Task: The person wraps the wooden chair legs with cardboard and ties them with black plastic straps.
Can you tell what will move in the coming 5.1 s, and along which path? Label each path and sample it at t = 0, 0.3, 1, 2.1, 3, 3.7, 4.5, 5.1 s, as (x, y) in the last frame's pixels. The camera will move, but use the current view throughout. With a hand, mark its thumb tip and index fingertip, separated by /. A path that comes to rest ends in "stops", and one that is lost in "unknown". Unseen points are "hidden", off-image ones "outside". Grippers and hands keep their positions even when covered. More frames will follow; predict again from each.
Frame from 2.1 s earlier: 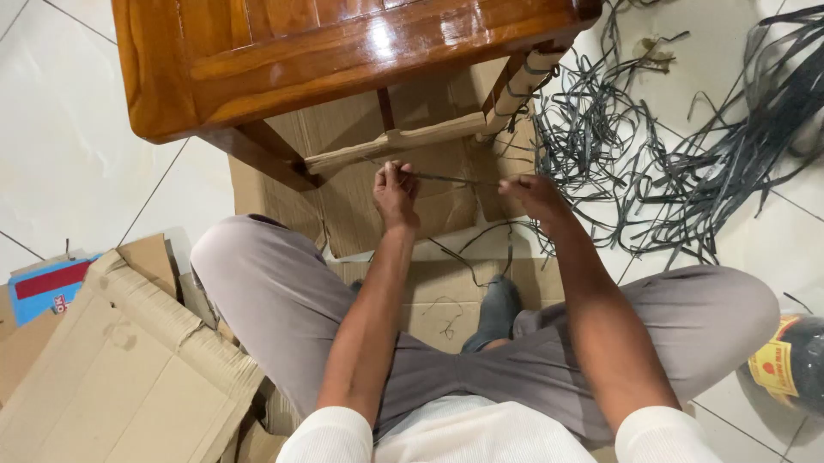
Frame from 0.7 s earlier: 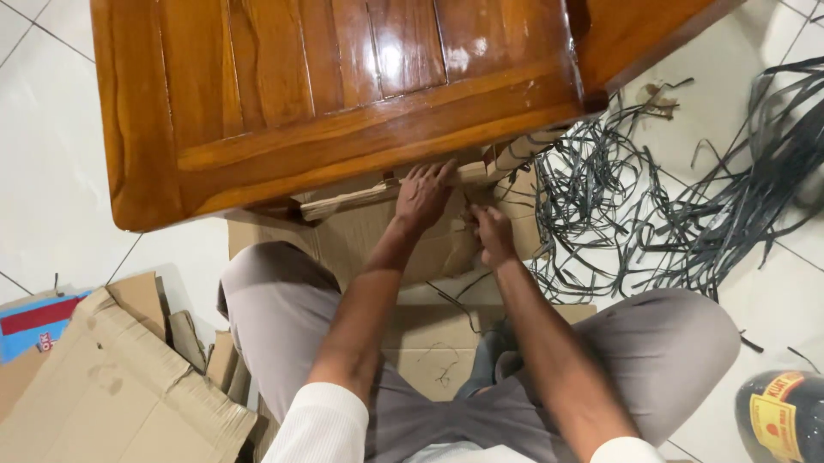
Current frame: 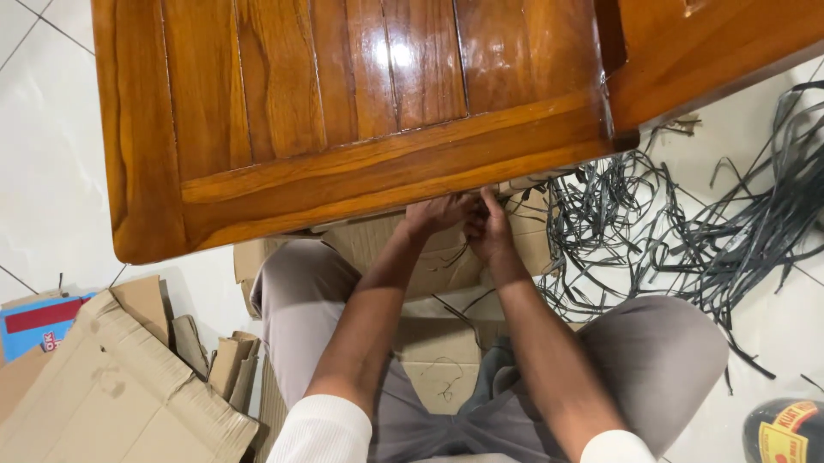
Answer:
black plastic strap: (469, 231) (465, 240) (477, 208) (485, 199) (485, 199) (486, 196) (485, 197) (497, 198)
left hand: (471, 194)/(470, 181) (471, 188)/(467, 174) (474, 183)/(466, 170) (476, 188)/(472, 177) (482, 199)/(488, 189) (480, 202)/(484, 192) (474, 187)/(474, 188) (481, 190)/(488, 183)
right hand: (487, 187)/(478, 199) (483, 190)/(478, 201) (480, 207)/(474, 207) (485, 205)/(484, 202) (484, 209)/(487, 203) (492, 201)/(499, 198) (489, 204)/(489, 207) (504, 196)/(496, 201)

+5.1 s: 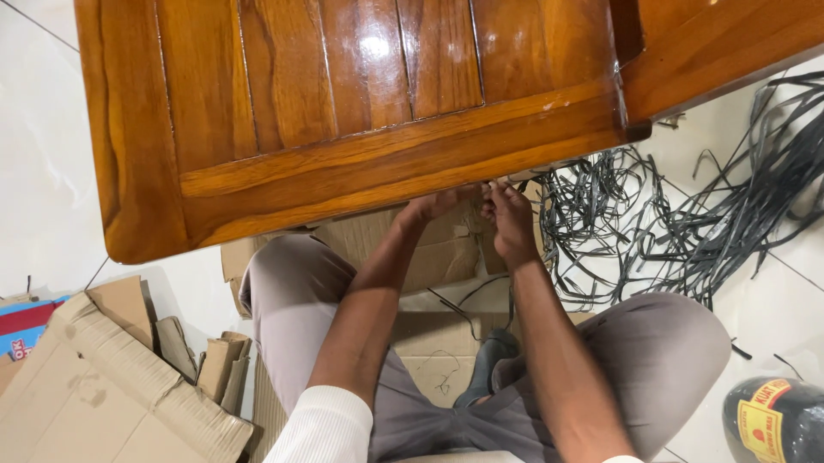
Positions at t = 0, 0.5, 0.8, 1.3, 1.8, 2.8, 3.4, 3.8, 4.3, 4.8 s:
left hand: (471, 179)/(477, 173) (472, 179)/(467, 166) (463, 172)/(459, 157) (458, 163)/(455, 148) (457, 173)/(455, 160) (471, 181)/(470, 168) (465, 185)/(465, 163) (465, 184)/(464, 169) (463, 180)/(461, 165) (468, 184)/(467, 172)
right hand: (494, 184)/(487, 189) (492, 186)/(488, 186) (495, 191)/(493, 191) (487, 201)/(482, 209) (485, 204)/(484, 207) (480, 188)/(481, 186) (482, 184)/(486, 185) (476, 187)/(480, 186) stops

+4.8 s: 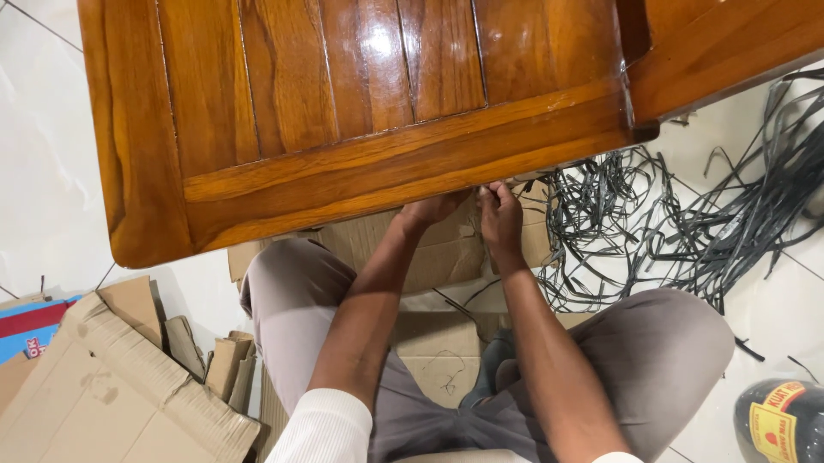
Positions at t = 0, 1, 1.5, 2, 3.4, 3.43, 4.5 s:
black plastic strap: (466, 313) (466, 313) (466, 313) (466, 313) (484, 294) (486, 293) (493, 299)
left hand: (471, 186)/(469, 174) (469, 182)/(465, 169) (476, 185)/(471, 170) (477, 190)/(466, 178) (464, 301)/(467, 279) (464, 300)/(467, 278) (482, 257)/(488, 258)
right hand: (482, 187)/(480, 189) (484, 208)/(487, 205) (480, 212)/(481, 209) (471, 232)/(472, 233) (500, 265)/(500, 263) (510, 259)/(509, 257) (499, 275)/(494, 274)

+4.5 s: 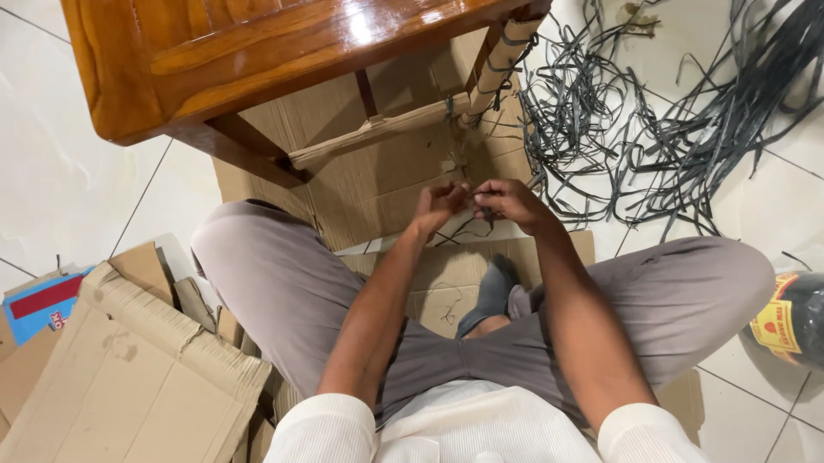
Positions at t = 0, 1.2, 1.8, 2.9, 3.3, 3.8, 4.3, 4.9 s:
black plastic strap: (469, 206) (411, 168) (403, 181) (398, 182) (398, 184) (396, 154) (390, 137) (398, 123)
left hand: (463, 186)/(469, 188) (393, 128)/(393, 123) (396, 125)/(387, 112) (399, 132)/(392, 120) (402, 136)/(396, 133) (390, 127)/(383, 115) (393, 125)/(388, 127) (395, 122)/(396, 120)
right hand: (478, 197)/(474, 199) (436, 189)/(439, 201) (424, 153)/(418, 153) (423, 143)/(413, 142) (417, 145)/(407, 142) (405, 147)/(397, 146) (403, 144)/(403, 153) (414, 105)/(417, 120)

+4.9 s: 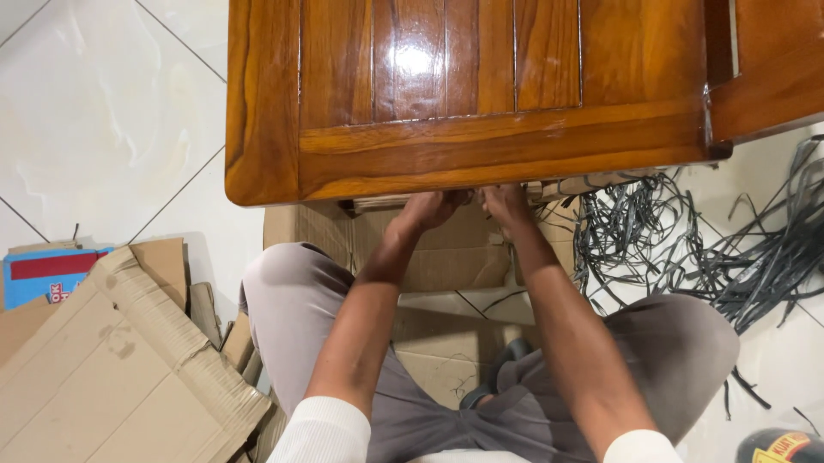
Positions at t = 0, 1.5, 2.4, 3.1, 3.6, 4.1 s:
black plastic strap: (474, 194) (467, 211) (462, 206) (469, 194) (477, 193) (477, 194)
right hand: (486, 172)/(482, 185) (471, 205)/(463, 200) (461, 216)/(459, 216) (475, 218)/(468, 208) (475, 207)/(478, 202) (483, 193)/(490, 189)

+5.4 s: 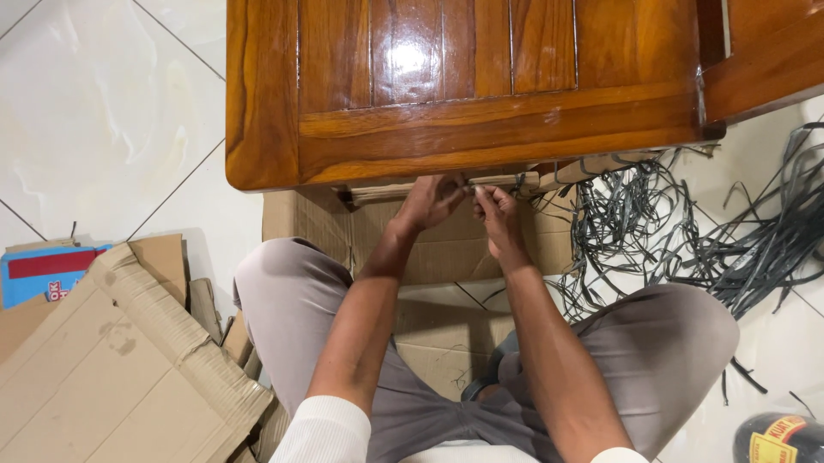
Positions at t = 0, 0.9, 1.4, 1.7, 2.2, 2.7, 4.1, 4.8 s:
left hand: (464, 191)/(461, 184) (446, 167)/(439, 155) (467, 178)/(459, 172) (461, 173)/(459, 172) (464, 189)/(462, 179) (464, 186)/(462, 174) (459, 181)/(456, 170) (454, 170)/(449, 165)
right hand: (479, 188)/(473, 192) (471, 202)/(467, 209) (478, 191)/(472, 186) (471, 191)/(463, 186) (473, 187)/(473, 191) (475, 185)/(480, 185) (473, 192)/(470, 194) (466, 212)/(464, 216)

